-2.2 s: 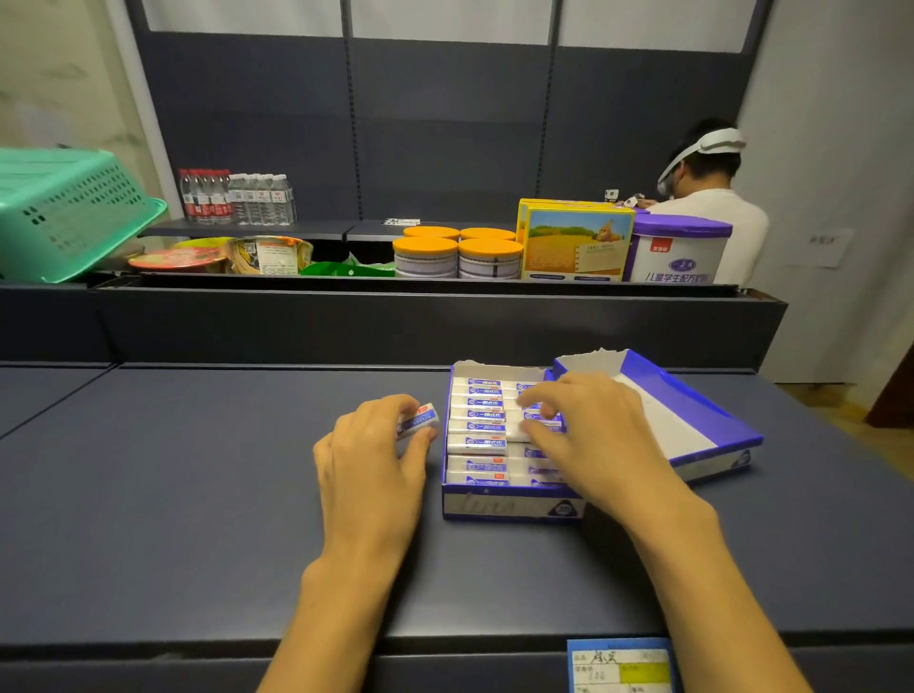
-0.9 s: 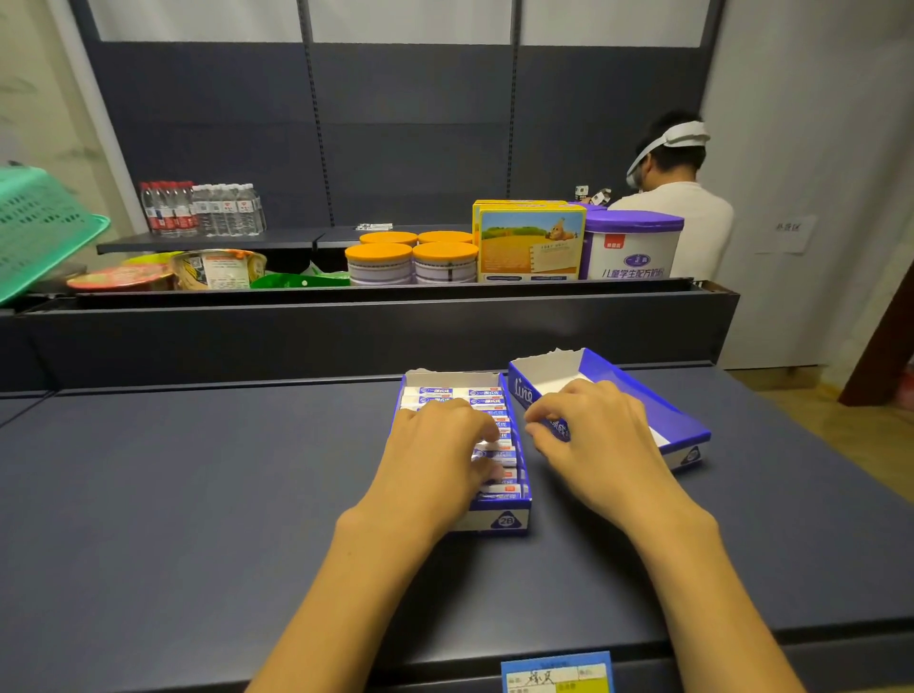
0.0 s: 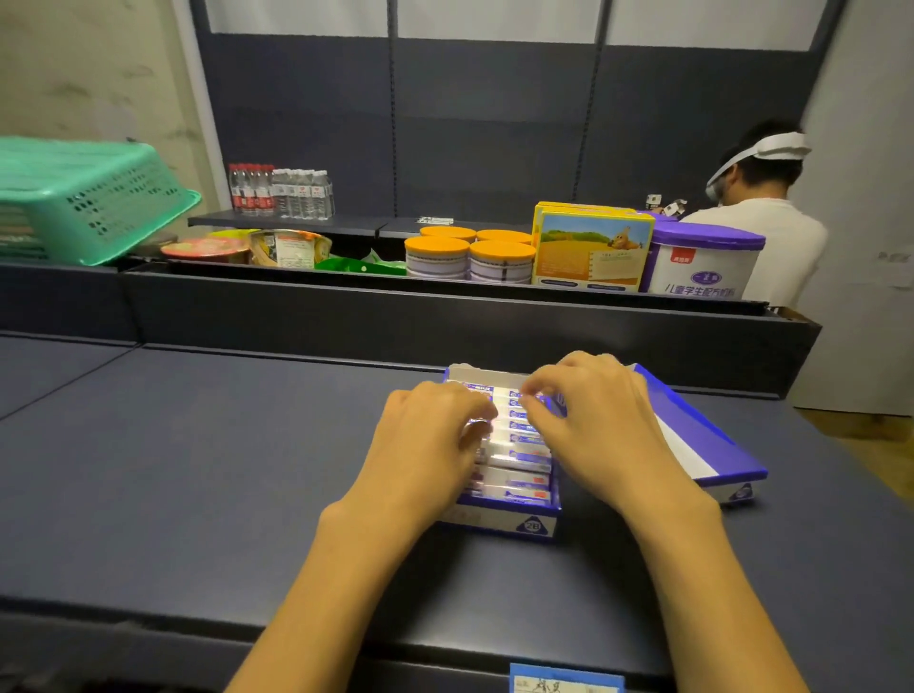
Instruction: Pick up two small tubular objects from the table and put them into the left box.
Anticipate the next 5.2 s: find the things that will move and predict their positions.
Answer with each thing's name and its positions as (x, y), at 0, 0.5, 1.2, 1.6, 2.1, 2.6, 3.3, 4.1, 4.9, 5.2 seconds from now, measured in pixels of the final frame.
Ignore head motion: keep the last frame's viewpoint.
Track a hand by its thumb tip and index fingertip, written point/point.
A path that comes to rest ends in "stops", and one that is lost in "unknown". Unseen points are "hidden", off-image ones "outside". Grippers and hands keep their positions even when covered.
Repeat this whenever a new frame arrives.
small white and blue tube: hidden hidden outside outside outside outside outside outside (112, 458) (272, 439)
small white and blue tube: hidden hidden hidden hidden hidden outside outside outside (133, 490) (318, 455)
left hand: (493, 416)/(499, 396) (52, 459)/(78, 456) outside outside outside outside outside outside (69, 480)/(95, 440) (261, 460)/(260, 426)
right hand: (513, 393)/(515, 376) (115, 420)/(123, 413) outside outside outside outside outside outside (118, 492)/(134, 470) (303, 460)/(310, 437)

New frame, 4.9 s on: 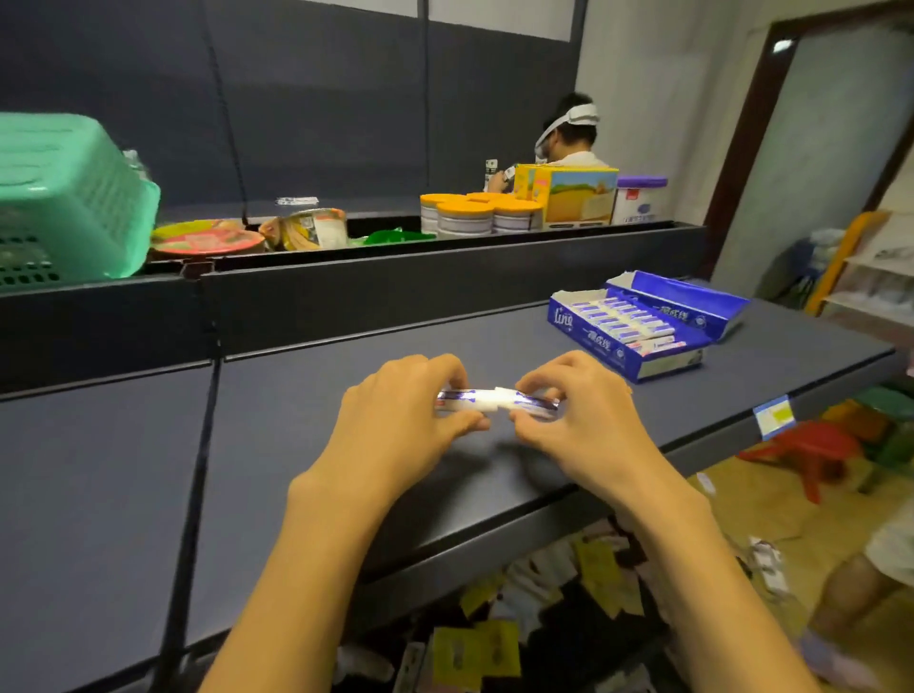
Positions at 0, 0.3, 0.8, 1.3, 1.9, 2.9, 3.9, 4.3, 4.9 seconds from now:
small white and blue tube: (466, 400) (545, 355) (612, 309) (597, 317) (600, 317) (678, 308) (680, 329) stops
small white and blue tube: (527, 403) (596, 349) (666, 304) (640, 338) (634, 342) hidden hidden hidden (654, 337)
empty blue and white cardboard box: (677, 302) (677, 302) (677, 302) (672, 310) (658, 309) stops
left hand: (495, 408)/(466, 384) (570, 362)/(539, 346) (623, 311)/(604, 297) (604, 324)/(584, 308) (606, 324)/(586, 310) (685, 306)/(662, 294) (681, 331)/(662, 315) (679, 330)/(660, 319) (635, 304)/(623, 297)
right hand: (507, 413)/(507, 395) (582, 358)/(576, 342) (654, 310)/(643, 299) (629, 337)/(613, 323) (626, 344)/(610, 323) (689, 299)/(676, 303) (685, 312)/(675, 308) (681, 315)/(675, 309) (703, 291)/(683, 292)

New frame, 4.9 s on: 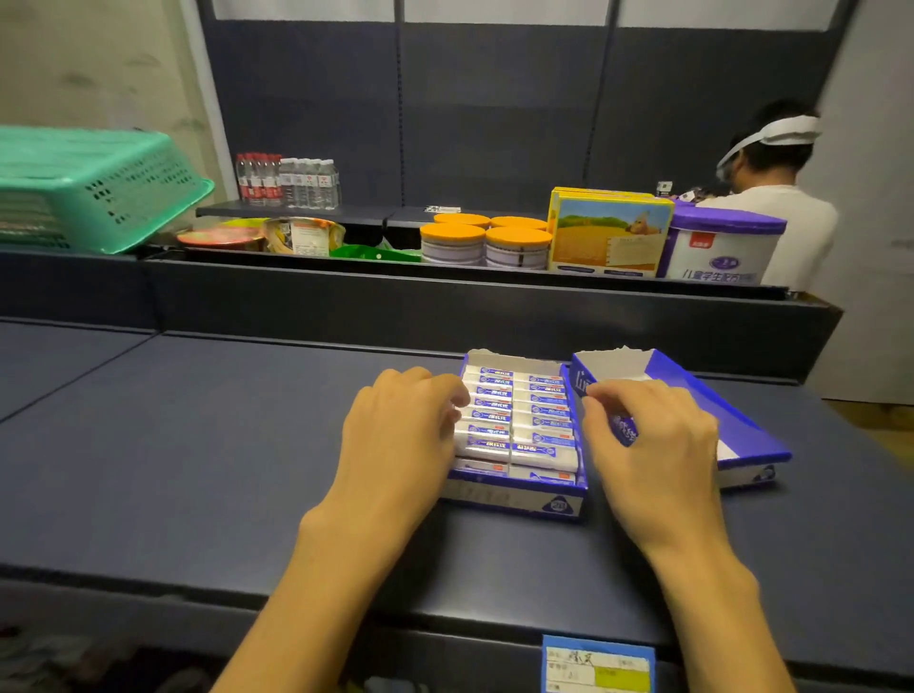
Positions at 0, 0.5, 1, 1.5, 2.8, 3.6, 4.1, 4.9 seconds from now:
small white and blue tube: hidden hidden outside outside outside outside outside (52, 406)
small white and blue tube: hidden hidden hidden hidden outside outside outside (46, 449)
left hand: (462, 393)/(470, 378) (139, 425)/(161, 412) outside outside outside outside outside (2, 406)/(35, 411)
right hand: (581, 406)/(592, 398) (280, 397)/(277, 379) outside outside outside outside outside (36, 452)/(59, 428)

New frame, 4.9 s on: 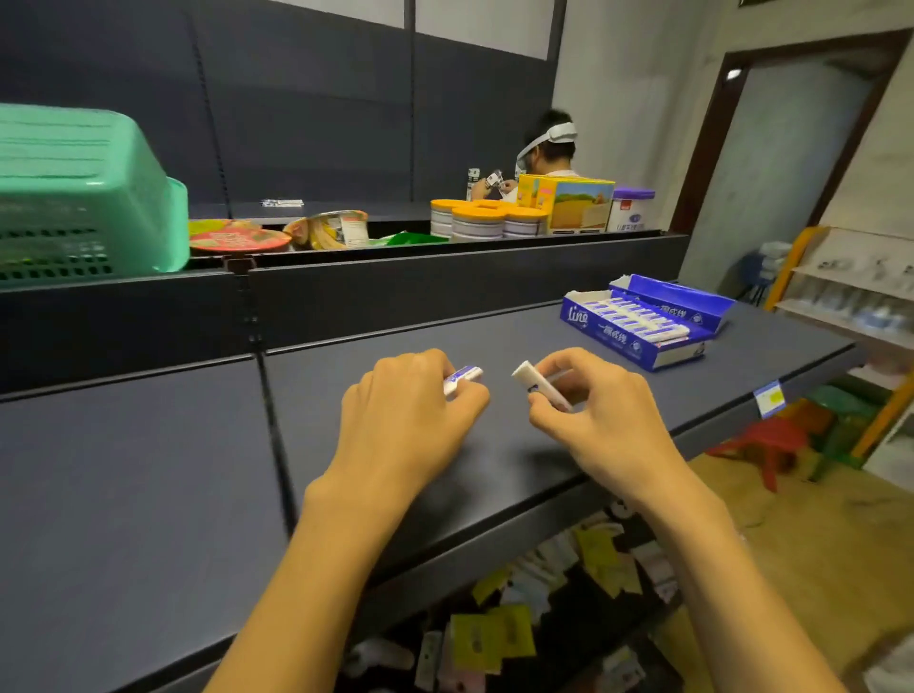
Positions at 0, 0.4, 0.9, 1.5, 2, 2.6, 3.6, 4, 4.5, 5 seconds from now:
small white and blue tube: (461, 379) (588, 322) (651, 315) (656, 331) (655, 342) stops
small white and blue tube: (541, 387) (645, 314) (676, 284) (681, 291) (687, 287) (684, 286) (688, 323) (693, 326) stops
left hand: (473, 376)/(452, 387) (601, 327)/(579, 330) (670, 318)/(650, 310) (663, 326)/(653, 321) (662, 338)/(650, 327) (662, 338)/(648, 328) (650, 302)/(637, 298) stops
right hand: (525, 396)/(530, 375) (633, 322)/(627, 301) (667, 289)/(653, 285) (671, 296)/(653, 287) (676, 294)/(661, 285) (672, 294)/(657, 282) (676, 327)/(654, 315) (677, 330)/(659, 320) stops

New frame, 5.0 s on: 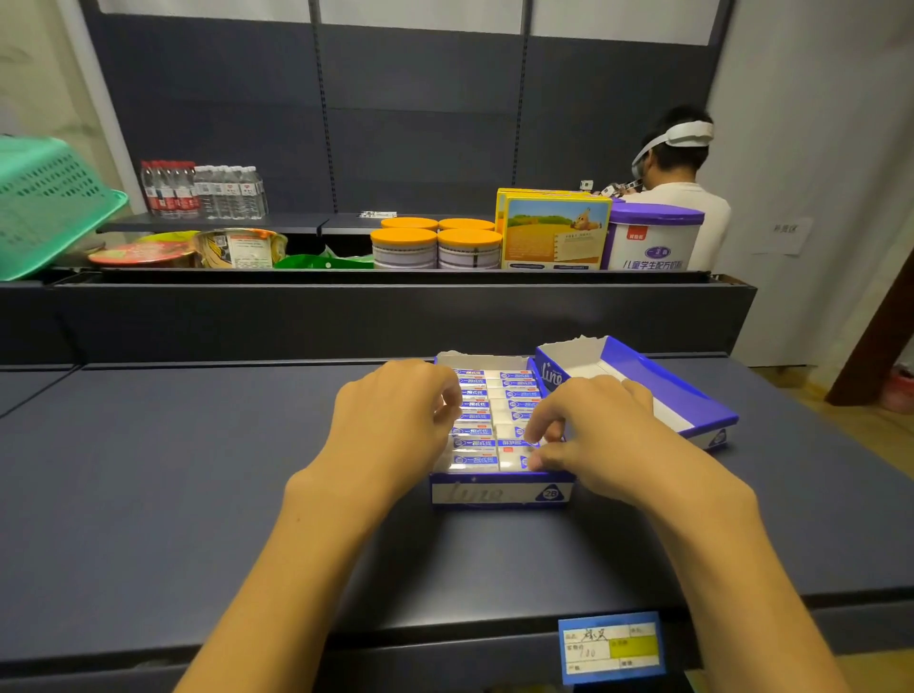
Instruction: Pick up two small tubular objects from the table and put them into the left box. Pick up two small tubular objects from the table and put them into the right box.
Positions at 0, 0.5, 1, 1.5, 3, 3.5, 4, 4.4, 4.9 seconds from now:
left hand: (461, 390)/(459, 382) (424, 394)/(417, 388) outside outside outside outside outside outside outside
right hand: (520, 450)/(519, 424) (475, 381)/(477, 349) (6, 470)/(11, 438) outside outside outside outside outside outside

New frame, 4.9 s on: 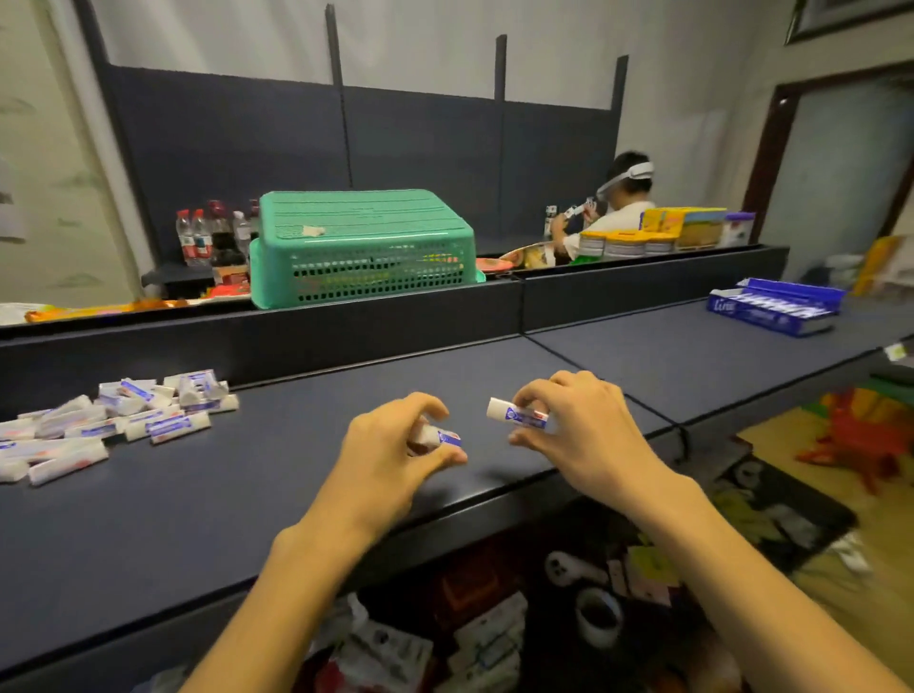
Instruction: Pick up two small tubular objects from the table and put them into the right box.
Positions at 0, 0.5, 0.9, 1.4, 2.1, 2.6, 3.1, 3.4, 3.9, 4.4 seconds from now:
small white and blue tube: (437, 437) (663, 392) (736, 334) (809, 304) (797, 289) (792, 301) (773, 293) stops
small white and blue tube: (520, 416) (728, 383) (782, 335) (849, 303) (833, 281) (796, 277) (774, 286) (770, 291) stops
empty blue and white cardboard box: (793, 293) (793, 293) (793, 293) (793, 293) (793, 293) (793, 293) (793, 293) (813, 306) stops
left hand: (469, 460)/(450, 426) (698, 397)/(679, 383) (769, 330)/(757, 323) (844, 297)/(827, 293) (828, 281)/(810, 277) (820, 293)/(805, 290) (797, 281)/(781, 279) stops
right hand: (503, 429)/(510, 398) (724, 391)/(713, 372) (778, 341)/(772, 328) (851, 308)/(842, 298) (832, 284)/(822, 276) (794, 279)/(782, 273) (772, 285)/(760, 279) (767, 289)/(758, 285) stops

